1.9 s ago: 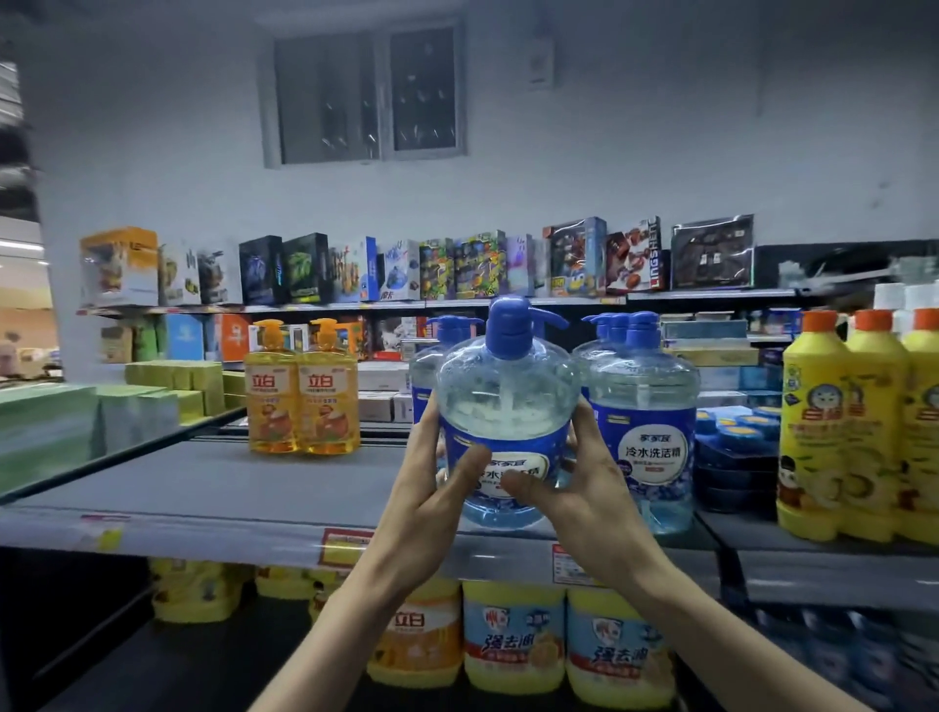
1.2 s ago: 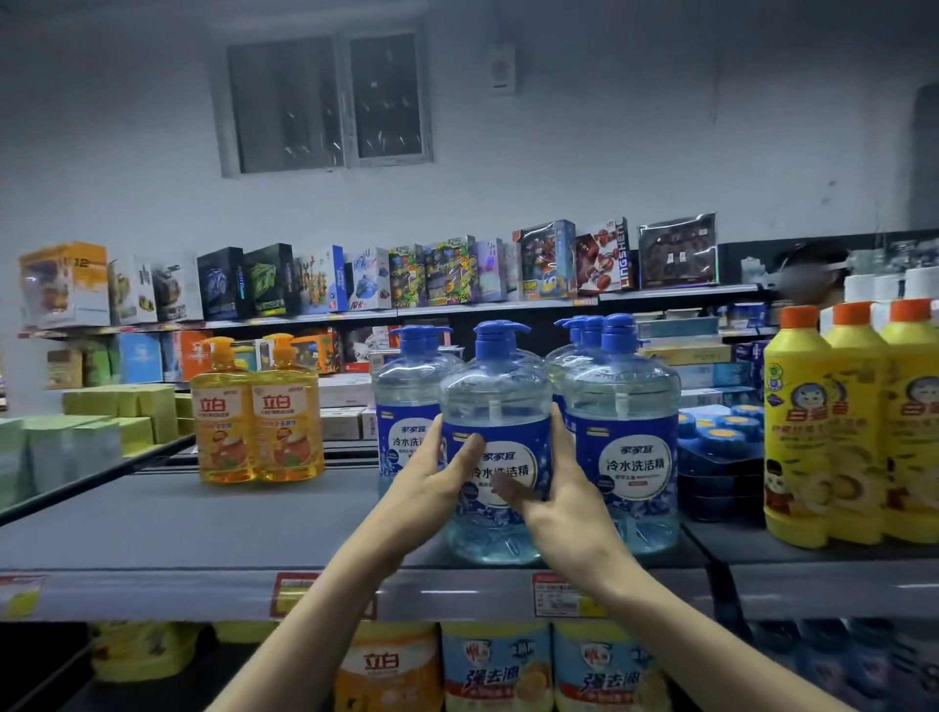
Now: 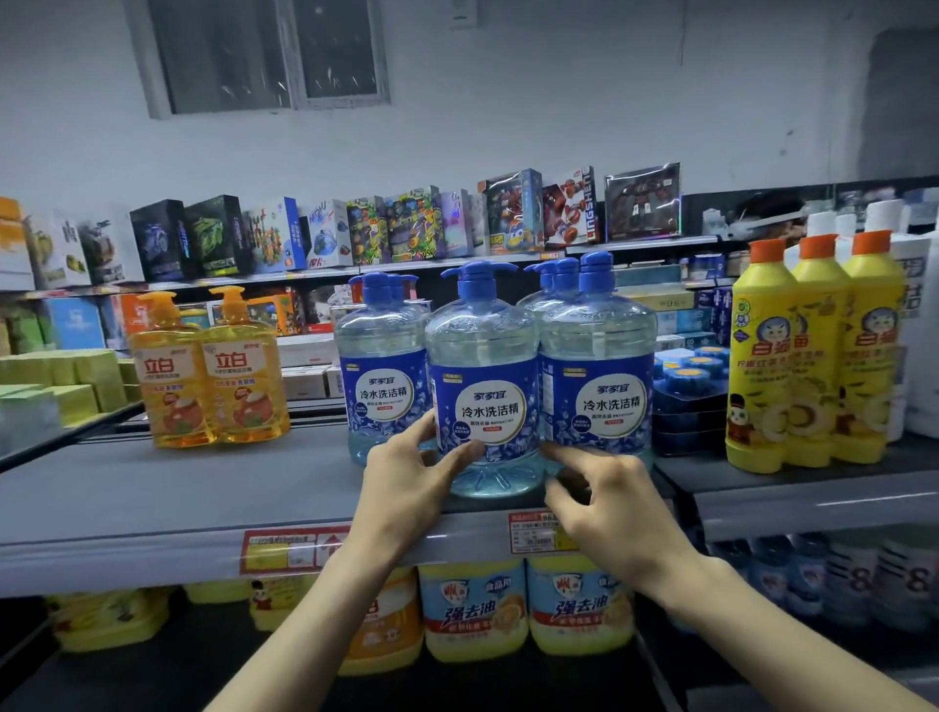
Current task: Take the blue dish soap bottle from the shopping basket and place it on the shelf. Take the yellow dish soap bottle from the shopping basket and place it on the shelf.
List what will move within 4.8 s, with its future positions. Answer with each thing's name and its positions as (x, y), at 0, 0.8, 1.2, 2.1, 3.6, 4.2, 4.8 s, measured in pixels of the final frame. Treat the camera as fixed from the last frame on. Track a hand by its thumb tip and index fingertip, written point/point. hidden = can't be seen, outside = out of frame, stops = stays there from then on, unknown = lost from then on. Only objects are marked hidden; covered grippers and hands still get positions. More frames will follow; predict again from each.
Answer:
left hand: (485, 445)/(465, 408) (543, 520)/(510, 477) outside/(860, 636) outside outside outside outside
right hand: (551, 481)/(538, 438) (606, 564)/(590, 499) outside outside unknown

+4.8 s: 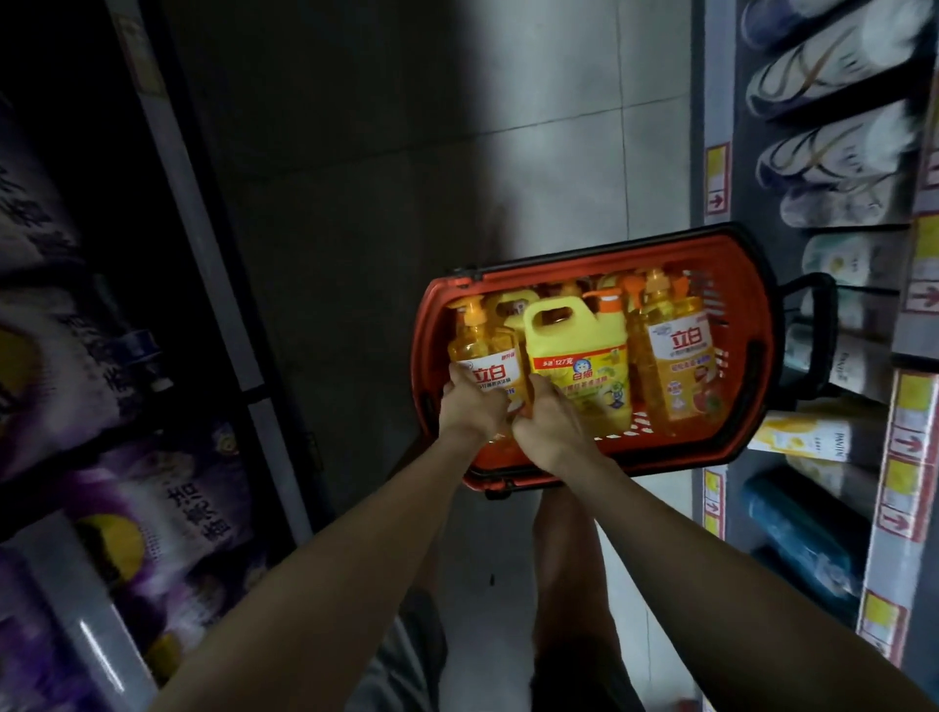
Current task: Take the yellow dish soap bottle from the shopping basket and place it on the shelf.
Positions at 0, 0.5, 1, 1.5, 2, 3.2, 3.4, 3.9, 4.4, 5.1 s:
yellow dish soap pump bottle: (487, 364) (486, 371) (495, 378) (588, 380) (585, 394) hidden hidden hidden hidden hidden
left hand: (498, 392)/(460, 367) (494, 383)/(479, 374) (514, 388)/(488, 371) (579, 375)/(575, 351) (589, 366)/(575, 344) unknown
right hand: (507, 411)/(527, 383) (488, 395)/(516, 369) (495, 409)/(506, 395) (576, 409)/(569, 400) (599, 388)/(620, 374) unknown

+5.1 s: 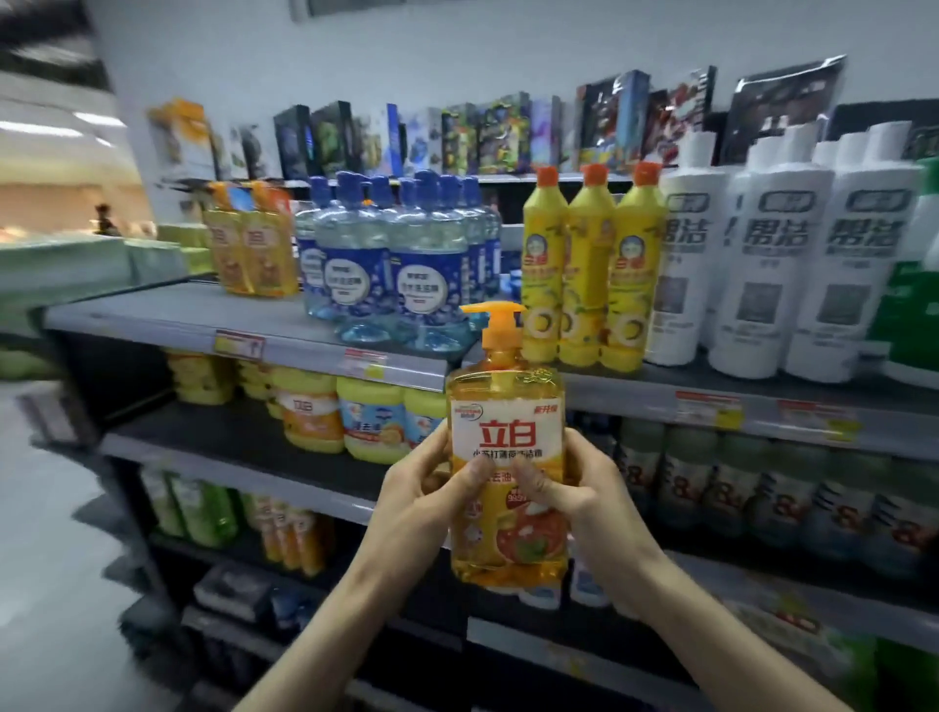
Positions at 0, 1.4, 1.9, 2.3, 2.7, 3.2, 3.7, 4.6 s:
yellow dish soap pump bottle: (506, 464) (76, 260) (116, 242) (123, 245) (100, 237) (81, 231) (113, 231) (120, 230)
left hand: (485, 459)/(489, 420) (64, 257)/(67, 233) (104, 229)/(106, 217) (122, 234)/(129, 227) (122, 241)/(120, 230) (129, 277)/(138, 247) (156, 272)/(171, 252) (163, 276)/(186, 256)
right hand: (510, 459)/(519, 431) (82, 275)/(110, 250) (113, 250)/(138, 233) (129, 255)/(152, 242) (130, 267)/(150, 247) (123, 290)/(144, 253) (133, 277)/(173, 256) (163, 271)/(189, 264)

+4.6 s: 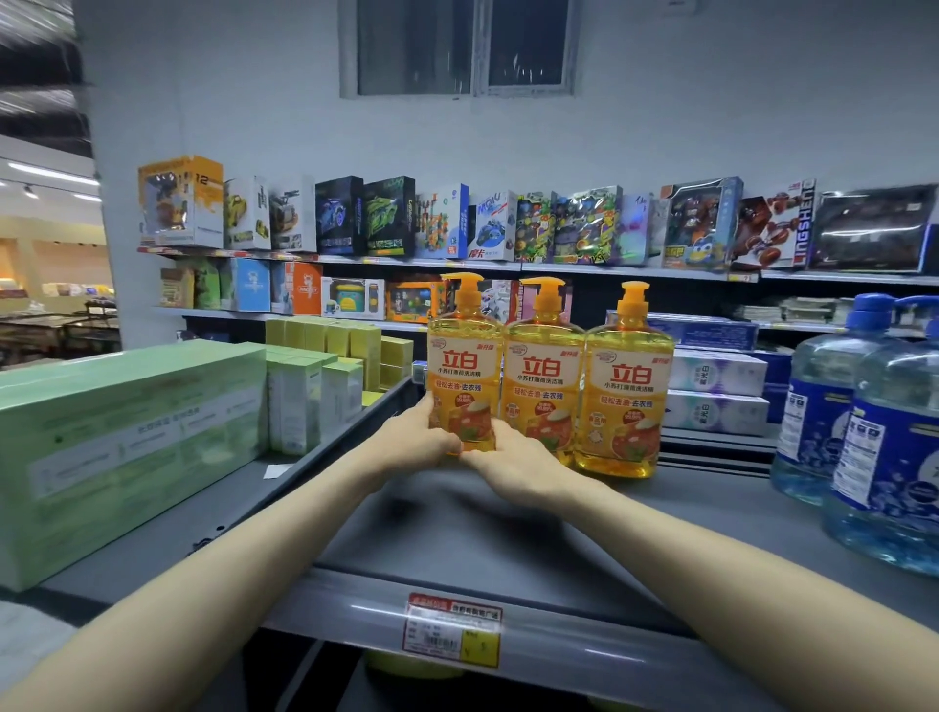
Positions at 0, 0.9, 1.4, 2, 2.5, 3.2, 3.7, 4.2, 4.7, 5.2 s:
yellow dish soap pump bottle: (464, 376) (662, 430) hidden hidden hidden hidden hidden hidden hidden hidden
left hand: (470, 453)/(467, 402) outside unknown
right hand: (459, 441)/(472, 416) outside unknown

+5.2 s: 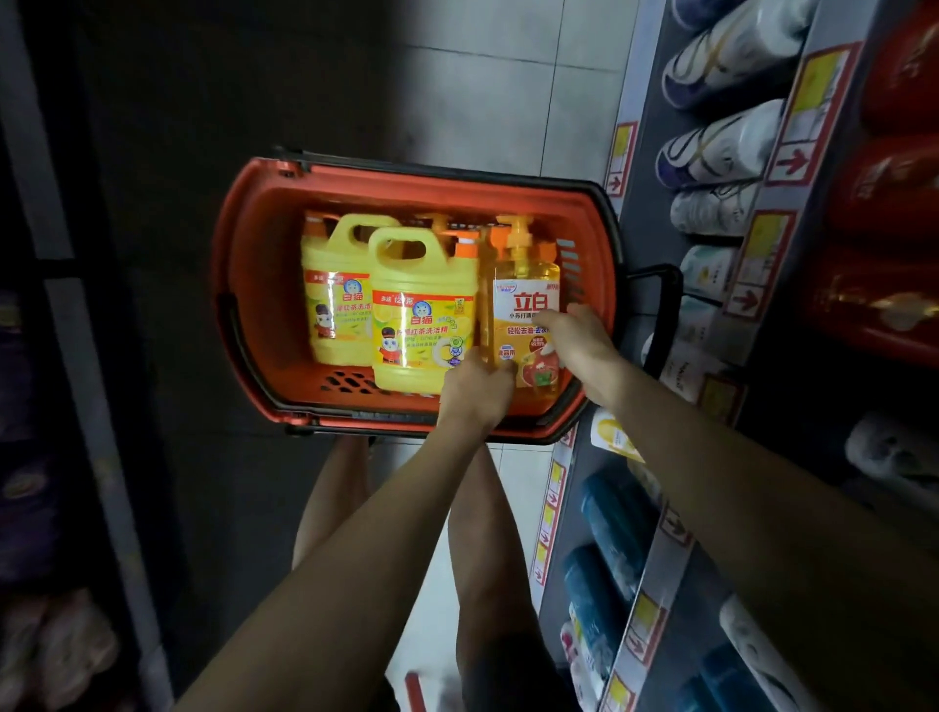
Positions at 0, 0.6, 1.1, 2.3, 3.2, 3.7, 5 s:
left hand: (510, 357)/(498, 356) (510, 327)/(491, 341) (514, 334)/(515, 354) unknown
right hand: (535, 312)/(546, 318) (520, 303)/(522, 316) (515, 311)/(523, 323) unknown

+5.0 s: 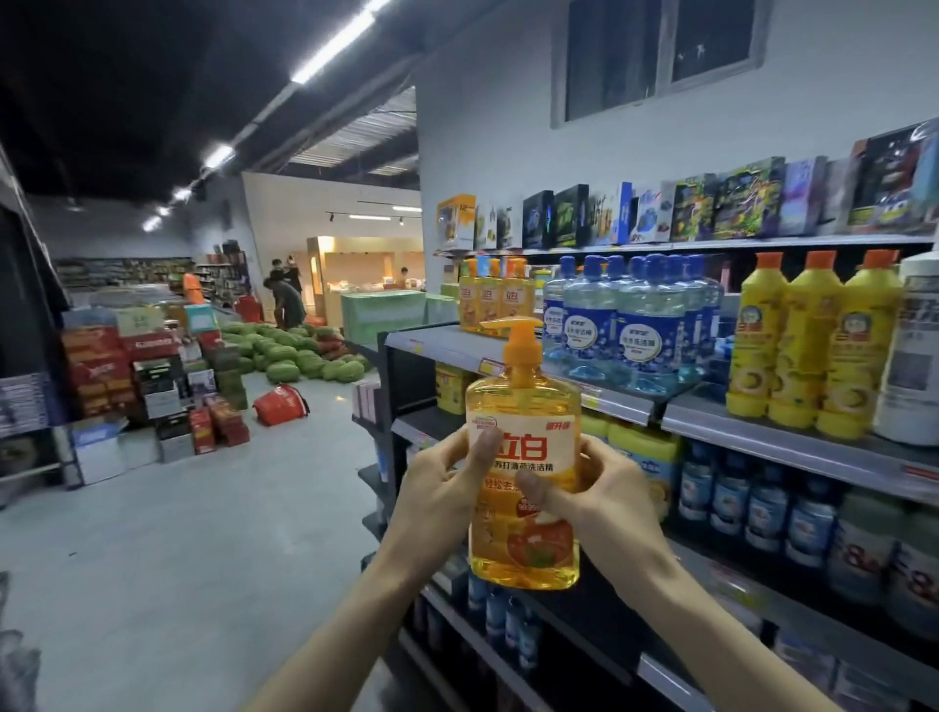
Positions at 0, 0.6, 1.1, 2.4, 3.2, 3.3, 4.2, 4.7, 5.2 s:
yellow dish soap pump bottle: (522, 470) (482, 341) (428, 317) (439, 295) (444, 301) stops
left hand: (495, 431)/(513, 431) (465, 319)/(474, 325) (415, 302)/(425, 306) (434, 283)/(444, 286) (442, 315)/(451, 314) (445, 316)/(452, 314) (451, 318)/(452, 324) (436, 323)/(437, 329) (455, 325)/(461, 324)
right hand: (514, 481)/(537, 443) (476, 350)/(486, 335) (425, 325)/(438, 312) (438, 300)/(452, 288) (448, 322)/(463, 317) (451, 322)/(464, 317) (458, 322)/(473, 318) (449, 323)/(468, 325) (460, 325)/(477, 321)

